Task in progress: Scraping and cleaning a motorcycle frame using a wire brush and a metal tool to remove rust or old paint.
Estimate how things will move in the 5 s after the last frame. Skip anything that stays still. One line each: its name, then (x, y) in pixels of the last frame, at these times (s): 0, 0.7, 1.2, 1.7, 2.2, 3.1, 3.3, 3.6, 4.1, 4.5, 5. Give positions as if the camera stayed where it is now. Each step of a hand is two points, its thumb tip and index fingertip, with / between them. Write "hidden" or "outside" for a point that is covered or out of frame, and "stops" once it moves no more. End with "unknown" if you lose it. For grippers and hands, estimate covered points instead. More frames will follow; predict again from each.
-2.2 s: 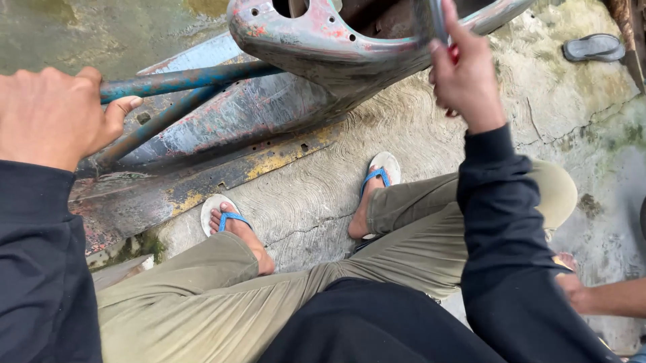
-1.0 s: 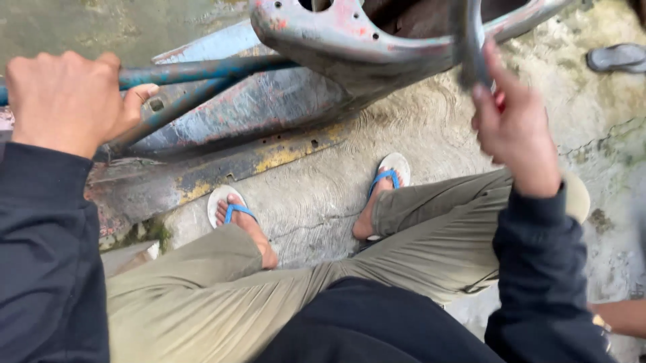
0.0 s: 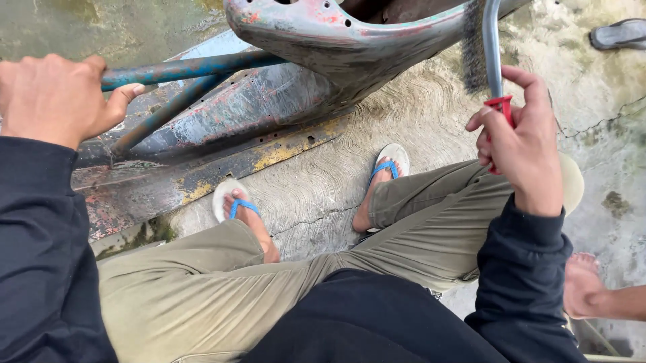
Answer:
wire brush with red handle: (495, 81) (472, 90) (450, 91) (438, 29) (452, 51) (437, 71) (422, 107) (439, 49) (442, 66) (449, 41) (460, 51)
left hand: (140, 87)/(85, 83) (135, 107)/(77, 72) (143, 107)/(81, 109) (147, 112)/(91, 108) (154, 106)/(83, 105) (156, 100)/(83, 104) (152, 96)/(81, 102) (152, 98)/(78, 102) (148, 103)/(75, 100) (148, 100)/(73, 98) (151, 99)/(81, 95)
right hand: (488, 116)/(498, 76) (483, 122)/(478, 95) (461, 116)/(467, 90) (444, 55)/(457, 15) (443, 76)/(466, 42) (427, 93)/(450, 63) (411, 127)/(433, 99) (426, 73)/(451, 40) (429, 86)/(456, 55) (439, 60)/(459, 18) (451, 76)/(467, 28)

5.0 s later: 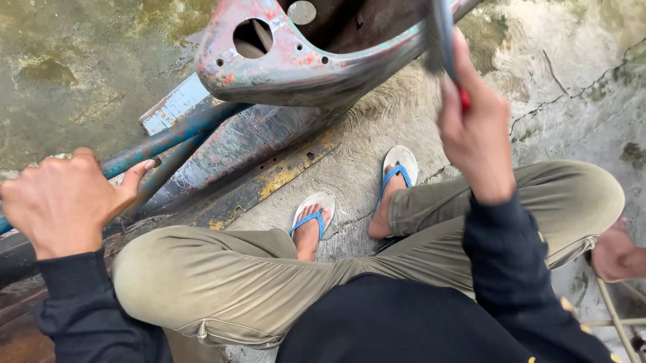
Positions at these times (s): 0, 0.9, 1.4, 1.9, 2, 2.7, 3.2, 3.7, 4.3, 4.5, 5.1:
wire brush with red handle: (450, 63) (439, 58) (442, 76) (438, 99) (418, 100) (420, 39) (422, 61) (421, 103) (387, 73) (406, 83) (379, 105)
right hand: (446, 88)/(453, 37) (436, 85)/(443, 34) (438, 99)/(446, 49) (433, 117)/(444, 72) (420, 115)/(429, 73) (418, 63)/(427, 13) (418, 86)/(426, 34) (416, 123)/(425, 79) (389, 98)/(395, 53) (402, 108)/(412, 60) (384, 124)/(388, 81)

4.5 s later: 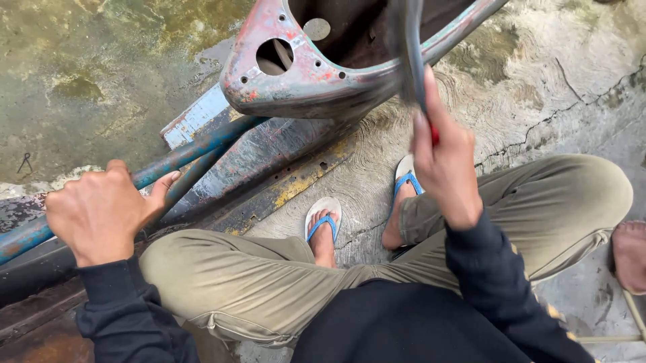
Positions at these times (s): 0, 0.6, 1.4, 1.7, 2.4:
wire brush with red handle: (420, 97) (394, 118) (396, 120) (396, 100) (374, 90)
right hand: (416, 120)/(425, 75) (398, 136)/(402, 95) (397, 137)/(395, 93) (399, 120)/(396, 71) (378, 107)/(381, 62)

